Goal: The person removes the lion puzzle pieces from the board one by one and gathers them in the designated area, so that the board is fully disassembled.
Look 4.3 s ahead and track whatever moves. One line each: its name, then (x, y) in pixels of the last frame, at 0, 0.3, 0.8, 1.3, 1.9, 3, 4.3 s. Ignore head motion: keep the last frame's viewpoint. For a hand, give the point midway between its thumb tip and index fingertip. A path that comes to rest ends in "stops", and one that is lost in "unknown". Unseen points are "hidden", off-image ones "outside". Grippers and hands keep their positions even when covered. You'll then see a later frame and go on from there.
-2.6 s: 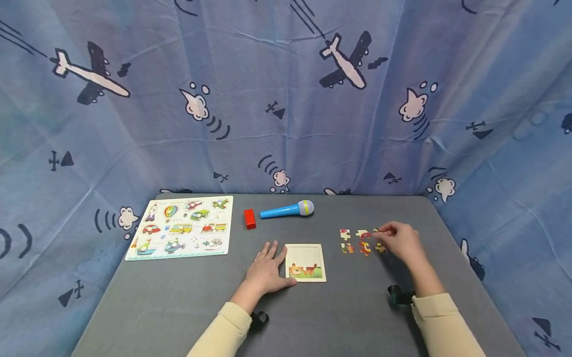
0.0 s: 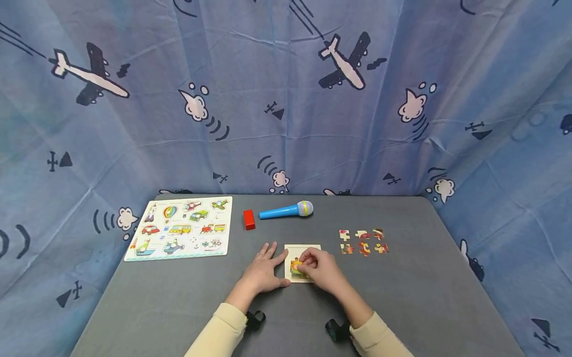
orange and green corner puzzle piece: (297, 267) (318, 260) (348, 265) stops
yellow and green edge puzzle piece: (304, 273) (304, 273) (304, 273) (304, 273) (304, 273) (305, 272) (367, 266)
right hand: (309, 264) (330, 258) (359, 262) (360, 258) (322, 261) (311, 271) (380, 263)

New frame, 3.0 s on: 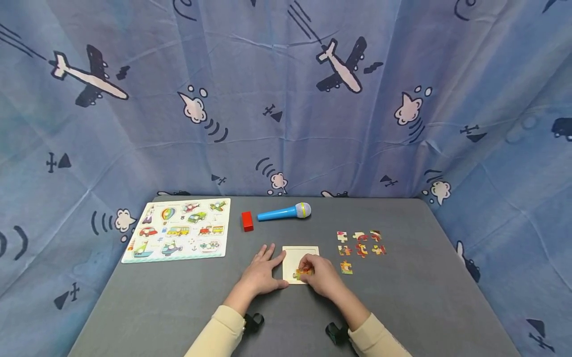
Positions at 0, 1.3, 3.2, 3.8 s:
yellow and green edge puzzle piece: (303, 274) (364, 267) stops
right hand: (309, 273) (378, 264) (315, 275) (316, 269)

